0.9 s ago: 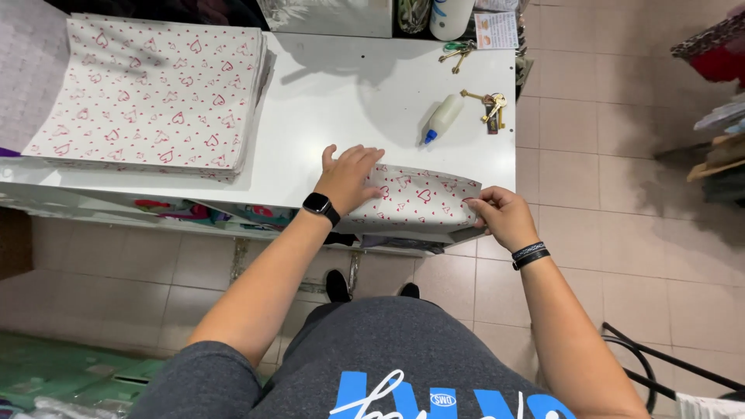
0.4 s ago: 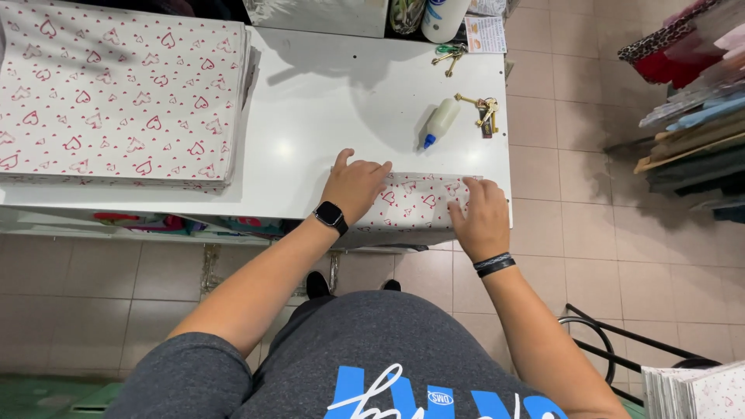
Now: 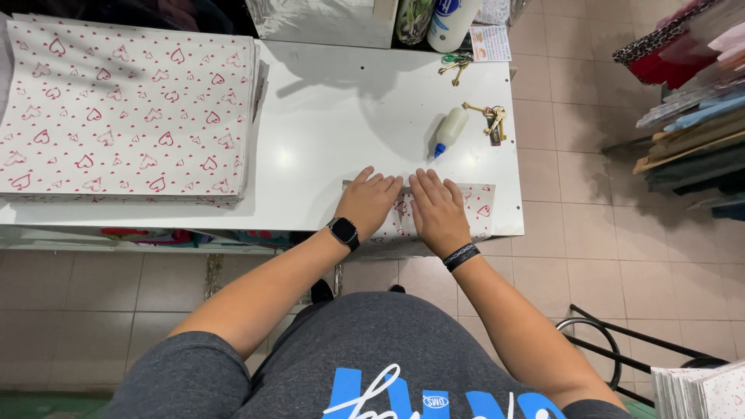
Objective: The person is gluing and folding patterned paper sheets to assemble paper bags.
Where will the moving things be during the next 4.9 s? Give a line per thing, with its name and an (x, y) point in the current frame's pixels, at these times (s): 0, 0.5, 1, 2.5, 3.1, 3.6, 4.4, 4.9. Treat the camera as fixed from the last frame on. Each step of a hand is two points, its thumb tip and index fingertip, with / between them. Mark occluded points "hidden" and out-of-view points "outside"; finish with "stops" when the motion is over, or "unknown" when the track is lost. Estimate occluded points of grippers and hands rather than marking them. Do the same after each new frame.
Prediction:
heart-patterned paper bag: (412, 214) (407, 217) (407, 217) (403, 218) (395, 219) (399, 215) (387, 216) (372, 218)
left hand: (394, 198)/(399, 182) (391, 202)/(398, 188) (394, 200)/(398, 194) (356, 204)/(359, 194) (335, 198)/(337, 192) (383, 208)/(400, 189) (335, 210)/(338, 184) (345, 214)/(344, 195)
right hand: (413, 200)/(411, 177) (409, 201)/(407, 189) (410, 200)/(409, 186) (435, 203)/(469, 191) (451, 201)/(486, 193) (395, 214)/(416, 189) (440, 203)/(479, 182) (388, 227)/(402, 202)

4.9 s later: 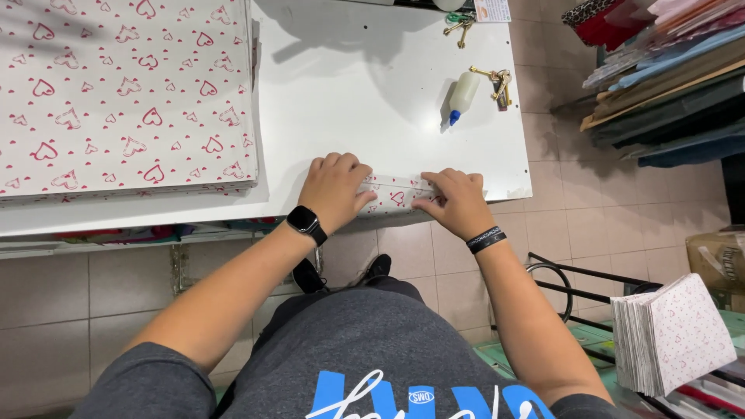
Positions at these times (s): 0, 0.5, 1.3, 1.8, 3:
heart-patterned paper bag: (397, 197) (407, 219) (426, 274) (451, 308) (456, 266)
left hand: (372, 195)/(366, 174) (403, 214)/(399, 217) (409, 295)/(405, 294) (431, 323)/(422, 323) (390, 248)/(392, 240)
right hand: (413, 205)/(423, 177) (413, 219)/(410, 214) (492, 289)/(489, 275) (483, 313)/(479, 312) (515, 250)/(505, 242)

